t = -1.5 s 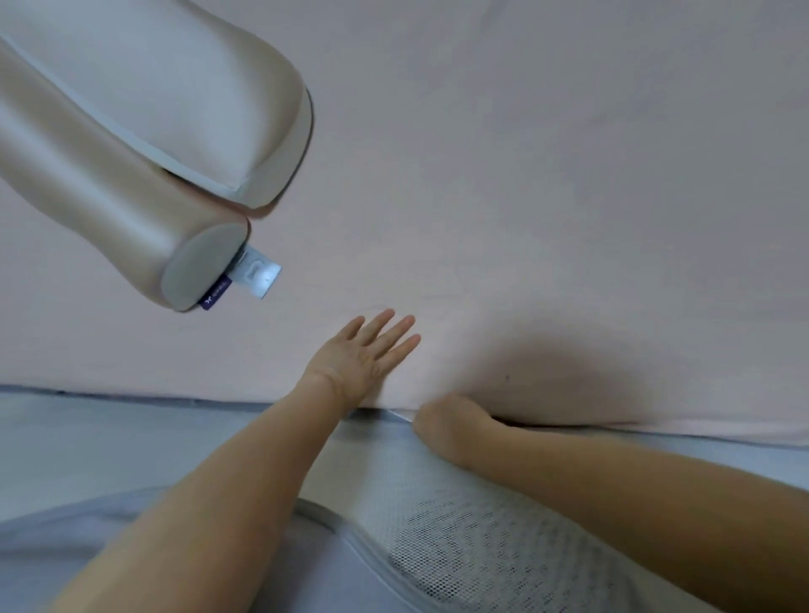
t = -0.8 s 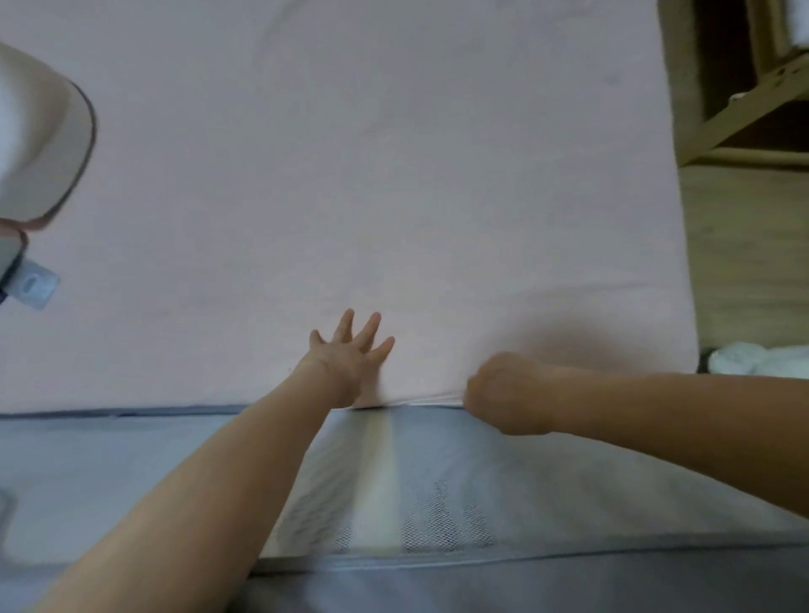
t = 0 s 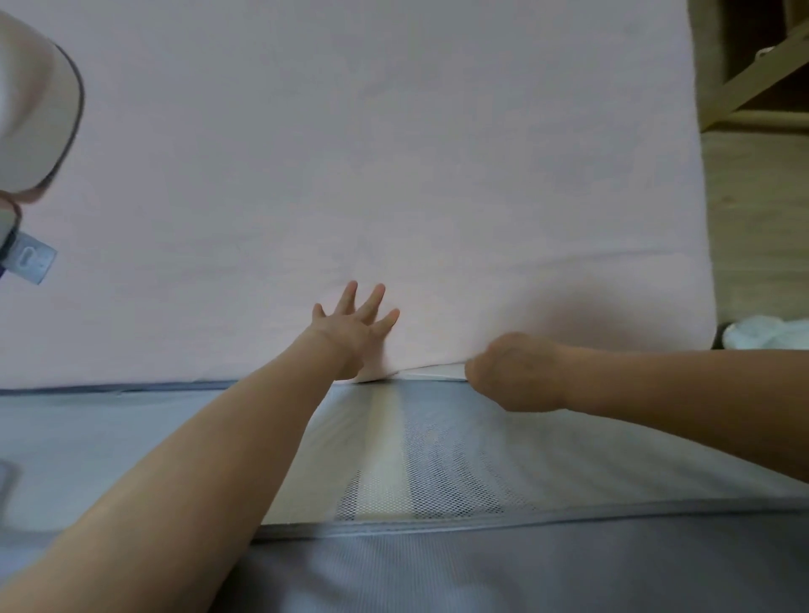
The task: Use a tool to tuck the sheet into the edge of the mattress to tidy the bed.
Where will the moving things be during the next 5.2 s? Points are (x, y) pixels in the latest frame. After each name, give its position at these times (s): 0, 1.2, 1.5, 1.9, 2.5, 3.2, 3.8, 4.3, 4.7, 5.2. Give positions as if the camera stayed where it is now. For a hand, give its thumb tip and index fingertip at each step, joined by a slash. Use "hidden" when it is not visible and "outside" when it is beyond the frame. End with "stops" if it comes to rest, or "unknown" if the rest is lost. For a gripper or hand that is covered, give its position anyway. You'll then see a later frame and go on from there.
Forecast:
white plastic sheet-tucking paddle: (442, 372) (390, 380) (415, 383) (502, 375) (592, 374) (704, 286) (717, 359) (715, 351) (698, 350) (721, 342)
pink bed sheet: (379, 190) (369, 208) (362, 193) (373, 174) (430, 138) (547, 172) (588, 184) (602, 194) (593, 195) (613, 199)
left hand: (349, 351)/(392, 307) (361, 359)/(392, 310) (346, 348)/(387, 306) (387, 353)/(393, 298) (479, 351)/(503, 311) (644, 382)/(647, 341) (700, 357)/(722, 309) (719, 353)/(687, 336) (714, 345)/(684, 341) (704, 344)/(682, 341)
right hand: (490, 367)/(485, 372) (431, 396)/(429, 392) (463, 397)/(464, 400) (527, 378)/(522, 380) (629, 362)/(628, 358) (742, 337)/(723, 339) (692, 391)/(688, 385) (697, 367)/(695, 362) (672, 366)/(658, 364) (696, 362)/(699, 368)

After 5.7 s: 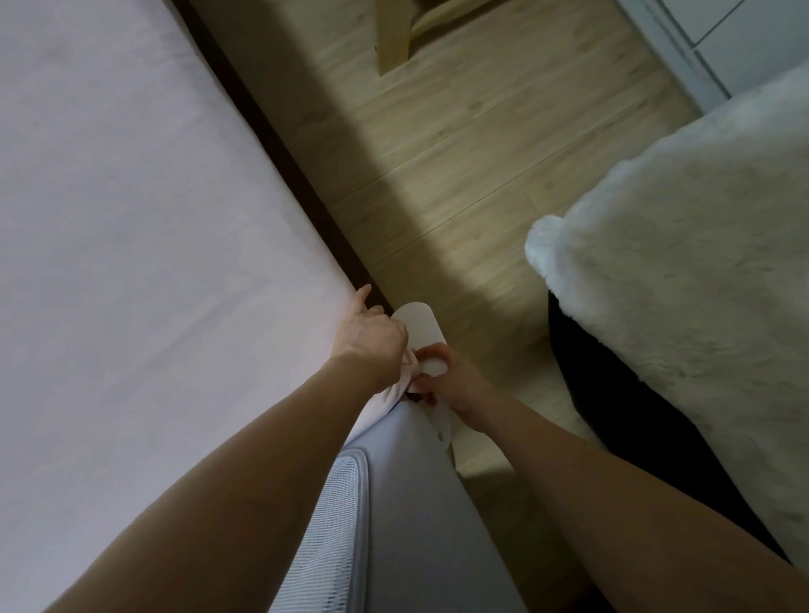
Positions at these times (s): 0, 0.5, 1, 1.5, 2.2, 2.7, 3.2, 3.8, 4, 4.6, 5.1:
white plastic sheet-tucking paddle: (423, 339) (427, 342) hidden hidden (193, 172) outside hidden hidden hidden outside outside
pink bed sheet: (145, 284) (144, 292) (146, 290) (117, 273) outside outside outside outside outside outside outside
left hand: (397, 346)/(386, 350) (403, 342)/(390, 348) (409, 372)/(395, 359) (350, 376)/(376, 305) (233, 310)/(182, 253) outside unknown
right hand: (409, 387)/(413, 358) (411, 380)/(422, 386) (404, 375)/(410, 378) (433, 372)/(429, 370) (222, 227)/(145, 193) outside unknown

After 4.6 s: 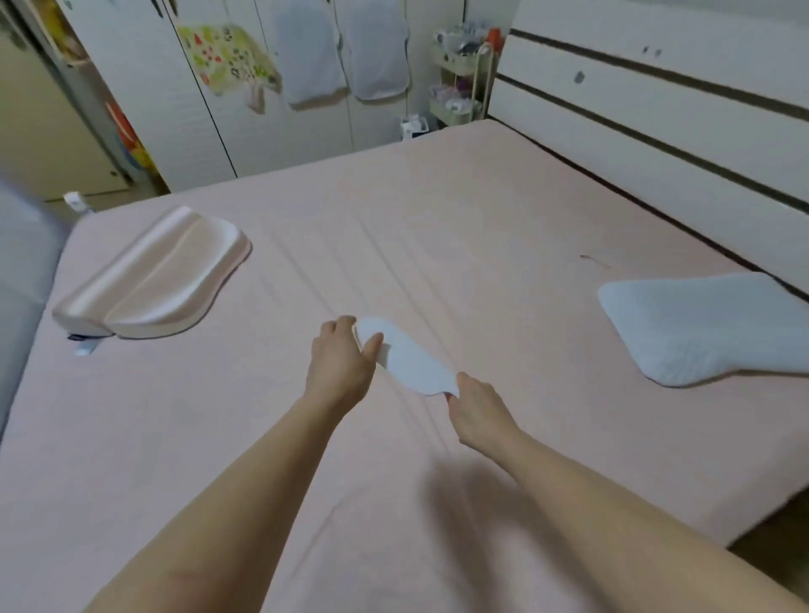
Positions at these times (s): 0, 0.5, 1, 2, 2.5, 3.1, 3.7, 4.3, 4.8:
white plastic sheet-tucking paddle: (417, 365) (467, 318) (474, 323) stops
pink bed sheet: (392, 303) (411, 307) (381, 310) (235, 407) (223, 434) (222, 427) (181, 472) (188, 523) (285, 497)
left hand: (376, 331)/(357, 319) (425, 349)/(408, 332) (367, 378)/(352, 362) outside (69, 564)/(60, 595) (100, 547)/(92, 550) outside/(24, 583) outside outside
right hand: (458, 391)/(455, 396) (467, 337)/(480, 311) (391, 376)/(393, 353) (122, 569)/(139, 543) (115, 574)/(110, 585) (113, 580)/(99, 593) outside outside/(185, 607) outside

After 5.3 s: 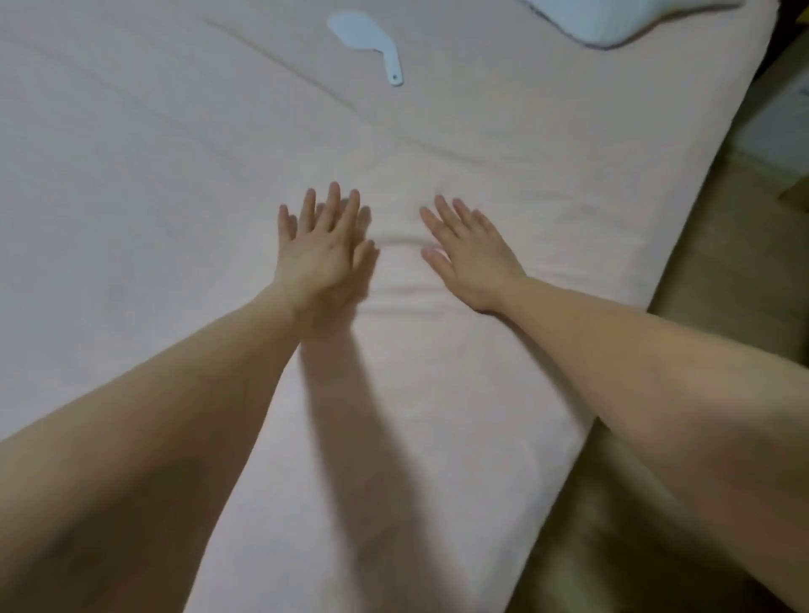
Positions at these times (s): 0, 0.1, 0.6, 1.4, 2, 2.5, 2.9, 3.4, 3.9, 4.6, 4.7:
white quilted pillow: (613, 15) (613, 15) (613, 15) (613, 15) (613, 15) (613, 15) (613, 15) (613, 15) (613, 15) (623, 3) (627, 2)
pink bed sheet: (303, 164) (309, 191) (216, 350) outside (231, 159) stops
left hand: (370, 246)/(354, 201) (385, 299)/(371, 247) (282, 582)/(264, 486) outside unknown
right hand: (426, 250)/(430, 212) (401, 302)/(406, 247) (371, 472)/(391, 388) outside unknown

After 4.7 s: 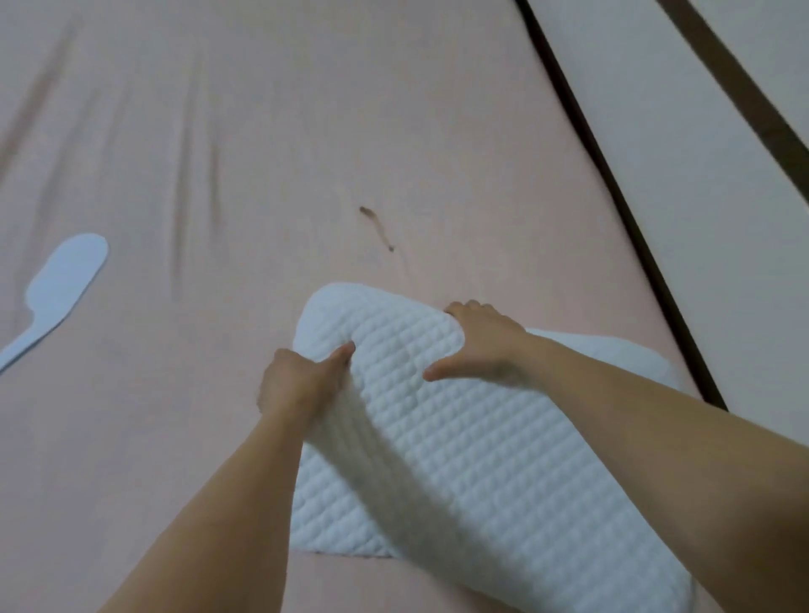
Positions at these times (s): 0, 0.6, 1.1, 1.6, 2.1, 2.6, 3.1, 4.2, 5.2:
white quilted pillow: (480, 442) (528, 334) (531, 328) (595, 358) (471, 295) stops
pink bed sheet: (240, 190) (240, 190) (240, 190) (240, 190) (230, 164) (104, 157) (175, 135) outside outside
left hand: (352, 343)/(307, 370) (559, 164)/(557, 117) (488, 304)/(404, 305) (499, 329)/(464, 312) (233, 280)/(220, 247) outside (63, 202)/(64, 170) outside outside
right hand: (421, 371)/(442, 310) (627, 237)/(613, 219) (570, 308)/(629, 279) (572, 310)/(594, 265) (285, 274)/(307, 239) outside/(13, 222) (133, 196)/(163, 167) outside outside

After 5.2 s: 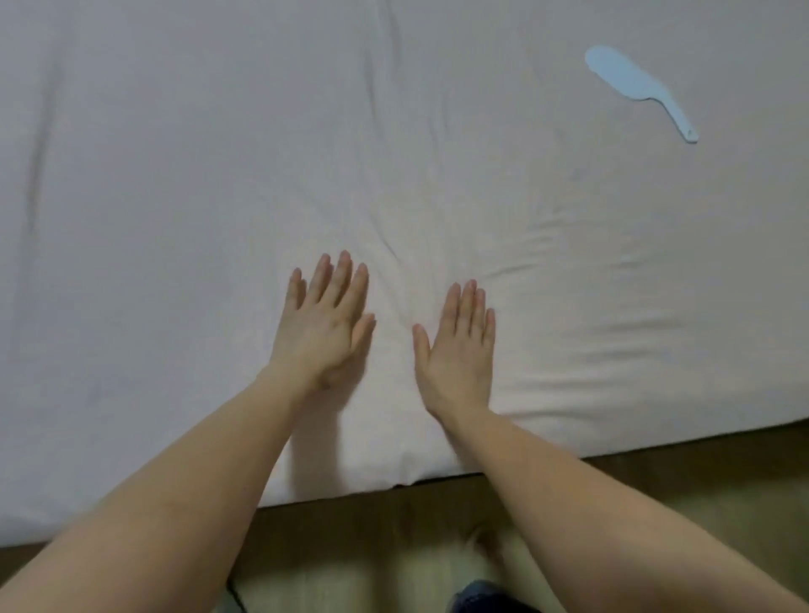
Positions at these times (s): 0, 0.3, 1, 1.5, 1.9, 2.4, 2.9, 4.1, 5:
pink bed sheet: (404, 177) (290, 205) outside outside outside outside outside (218, 163) (252, 232)
left hand: (369, 313)/(356, 268) (99, 346)/(84, 299) outside outside unknown
right hand: (422, 323)/(459, 287) (159, 431)/(182, 365) outside outside outside outside outside/(1, 299) outside/(4, 474) outside

